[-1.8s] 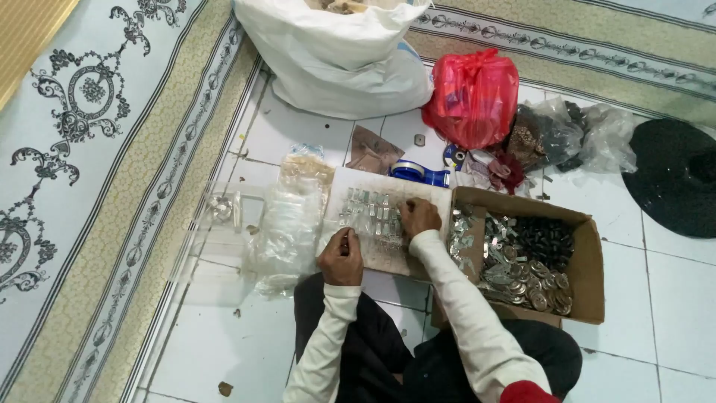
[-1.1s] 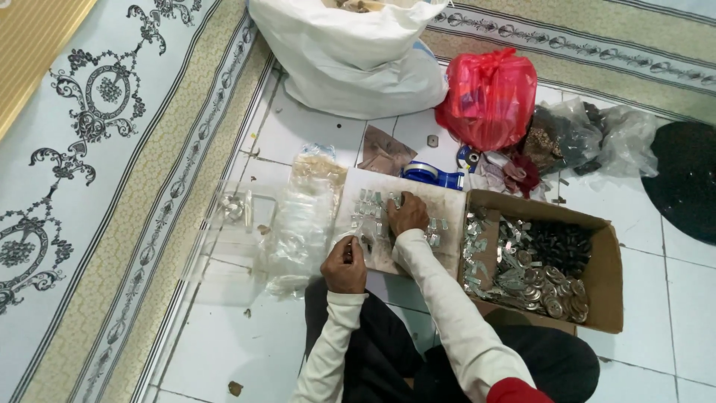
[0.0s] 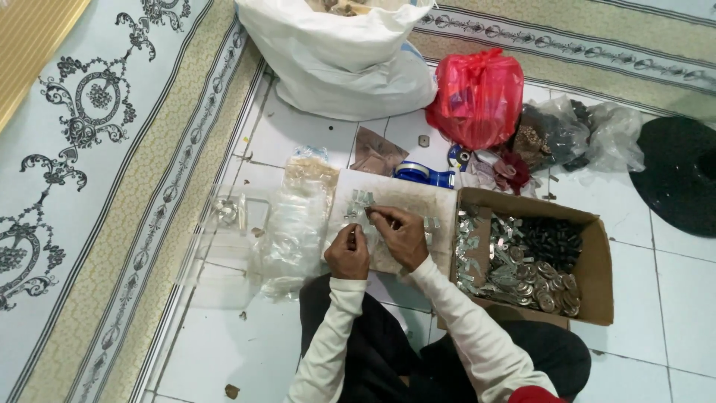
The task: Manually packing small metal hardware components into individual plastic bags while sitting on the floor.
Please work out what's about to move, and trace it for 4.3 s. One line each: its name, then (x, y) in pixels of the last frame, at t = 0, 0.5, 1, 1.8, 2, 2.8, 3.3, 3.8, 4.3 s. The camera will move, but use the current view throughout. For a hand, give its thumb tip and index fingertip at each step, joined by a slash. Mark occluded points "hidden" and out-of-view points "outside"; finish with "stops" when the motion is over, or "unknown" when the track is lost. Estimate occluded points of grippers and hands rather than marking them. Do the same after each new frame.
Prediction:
small clear plastic bag: (360, 226) (362, 227) (342, 234) (341, 236) (339, 237) (339, 236) (351, 231) (356, 233) (350, 234)
small silver metal clips: hidden hidden hidden (359, 194) (355, 194) (363, 185) (359, 224) hidden hidden
left hand: (357, 228)/(356, 225) (351, 230)/(352, 228) (333, 240)/(333, 237) (328, 242)/(328, 239) (326, 242)/(325, 239) (324, 240)/(323, 238) (349, 232)/(350, 229) (353, 233)/(354, 230) (345, 238)/(344, 235)
right hand: (370, 212)/(368, 207) (382, 215)/(378, 212) (372, 204)/(378, 204) (357, 198)/(370, 198) (345, 200)/(362, 196) (366, 190)/(370, 189) (362, 223)/(357, 221) (367, 238)/(370, 229) (429, 220)/(432, 215)

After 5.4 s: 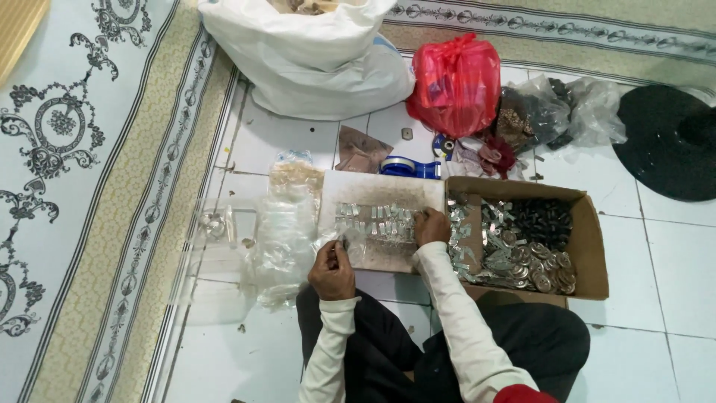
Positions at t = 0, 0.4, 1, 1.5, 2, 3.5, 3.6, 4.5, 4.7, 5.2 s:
small clear plastic bag: (341, 240) (342, 239) (343, 239) (344, 240) (344, 240) (359, 235) (352, 238) stops
small silver metal clips: hidden hidden hidden (420, 216) (417, 212) (369, 227) hidden hidden hidden hidden
right hand: (413, 216)/(421, 211) (408, 212)/(415, 206) (404, 212)/(417, 209) (408, 216)/(420, 214) (414, 215)/(419, 213) (371, 229)/(367, 227) (415, 213)/(416, 206) (403, 213)/(409, 209) stops

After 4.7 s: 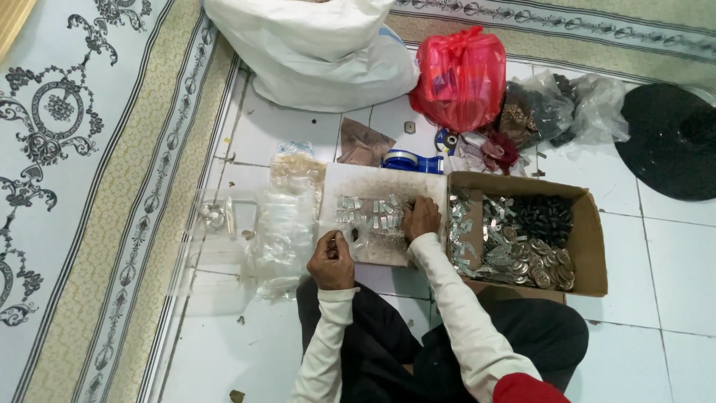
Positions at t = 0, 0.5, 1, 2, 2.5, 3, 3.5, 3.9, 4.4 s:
small silver metal clips: hidden (404, 206) (379, 222) hidden hidden hidden hidden hidden hidden
small silver metal clips: hidden hidden hidden hidden (391, 203) (364, 222) hidden hidden hidden
right hand: (404, 208)/(411, 203) (403, 209)/(407, 205) (378, 228)/(376, 217) (371, 211)/(395, 195) (388, 202)/(392, 201) (364, 227)/(360, 217) (379, 198)/(378, 196) (348, 205)/(368, 203) (359, 205)/(364, 202)

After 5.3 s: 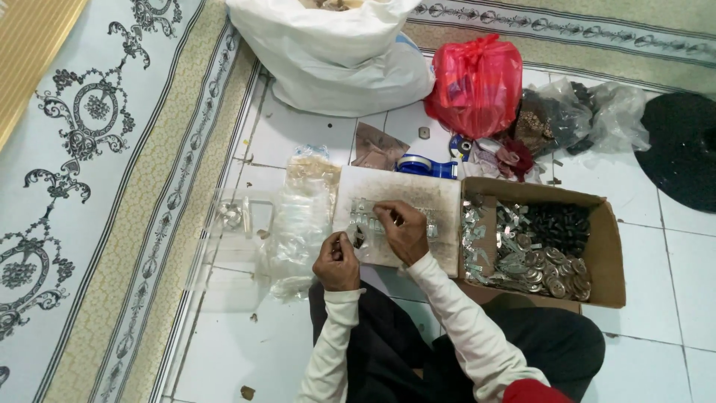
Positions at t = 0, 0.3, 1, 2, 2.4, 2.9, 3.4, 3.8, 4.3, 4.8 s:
small silver metal clips: hidden (362, 203) (376, 190) hidden hidden hidden hidden hidden hidden hidden
small silver metal clips: hidden hidden hidden (431, 228) (430, 232) (433, 232) (403, 227) hidden hidden hidden
right hand: (376, 208)/(374, 207) (351, 209)/(370, 202) (372, 195)/(379, 189) (415, 232)/(437, 226) (427, 233)/(431, 230) (429, 235)/(435, 235) (403, 232)/(406, 220) (404, 227)/(400, 221) (415, 230)/(418, 228) (399, 228)/(411, 222)

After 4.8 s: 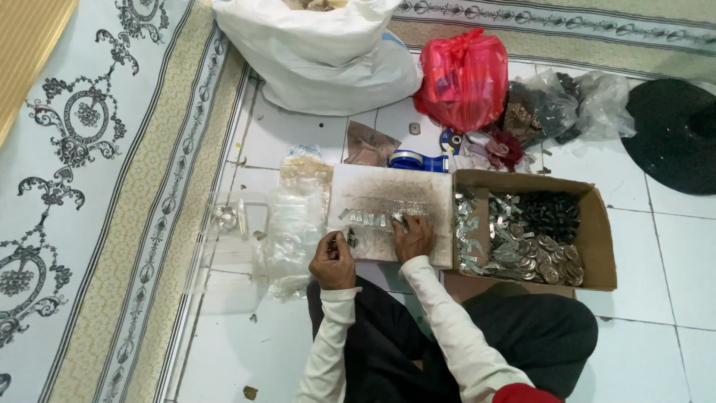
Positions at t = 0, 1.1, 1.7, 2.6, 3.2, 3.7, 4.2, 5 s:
small silver metal clips: (399, 217) (393, 222) (368, 236) hidden hidden hidden hidden hidden
small silver metal clips: hidden hidden hidden hidden hidden (385, 219) (393, 222) (365, 229)
right hand: (393, 224)/(404, 217) (391, 227)/(394, 219) (369, 237)/(367, 234) (388, 227)/(386, 220) (379, 226)/(378, 218) (383, 223)/(386, 221) (391, 227)/(395, 224) (365, 232)/(364, 229)

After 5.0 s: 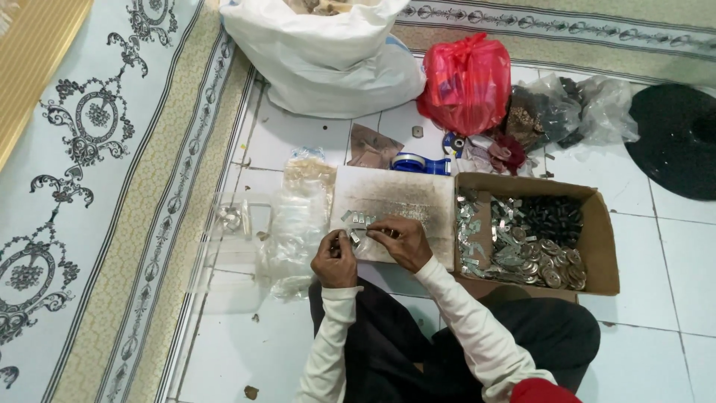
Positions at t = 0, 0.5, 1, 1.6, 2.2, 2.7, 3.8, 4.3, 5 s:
small silver metal clips: hidden hidden (368, 218) (374, 222) (353, 236) hidden hidden hidden hidden
small silver metal clips: hidden hidden hidden (349, 217) (349, 217) (349, 217) (356, 220) (358, 233) hidden
left hand: (341, 233)/(341, 230) (335, 237)/(335, 234) (328, 239)/(329, 237) (333, 238)/(333, 236) (339, 235)/(338, 232) (324, 240)/(324, 239) (326, 244)/(327, 241) (335, 239)/(334, 236) (348, 237)/(350, 235)
right hand: (367, 233)/(366, 229) (383, 229)/(400, 223) (369, 222)/(374, 218) (378, 225)/(380, 221) (355, 240)/(354, 235) (361, 219)/(374, 219) (358, 222)/(362, 218) (359, 236)/(363, 230) (371, 240)/(366, 232)

